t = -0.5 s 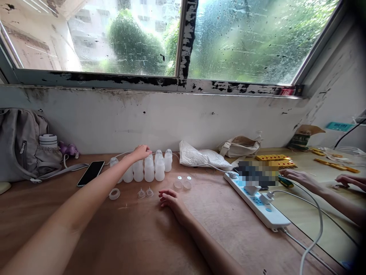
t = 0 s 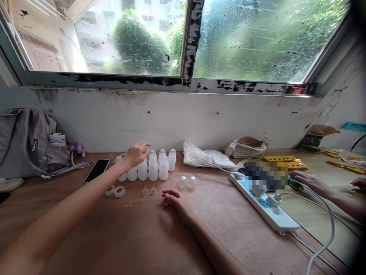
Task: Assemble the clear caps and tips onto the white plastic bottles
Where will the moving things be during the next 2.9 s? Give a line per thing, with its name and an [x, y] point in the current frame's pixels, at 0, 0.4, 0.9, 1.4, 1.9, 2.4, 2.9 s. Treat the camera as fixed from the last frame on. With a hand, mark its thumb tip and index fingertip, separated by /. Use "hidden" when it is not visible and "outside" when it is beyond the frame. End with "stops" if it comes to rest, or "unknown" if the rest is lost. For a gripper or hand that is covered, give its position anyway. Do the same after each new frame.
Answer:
white plastic screw ring: [120, 192] [120, 192] [120, 192] [122, 192] [141, 200] [141, 206] [144, 209]
clear nipple tip: [153, 191] [153, 191] [153, 191] [161, 194] [162, 194] [152, 211] [152, 213]
left hand: [148, 151]/[150, 147] [120, 193]/[122, 184] [128, 194]/[127, 185] [129, 196]/[128, 184] [142, 196]/[149, 194] [142, 203]/[151, 199] [147, 206]/[155, 202]
right hand: [166, 195]/[163, 192] [161, 202]/[156, 197] [152, 207]/[150, 194] [162, 199]/[158, 191] [164, 197]/[163, 192] [156, 210]/[152, 209] [155, 211]/[154, 205]

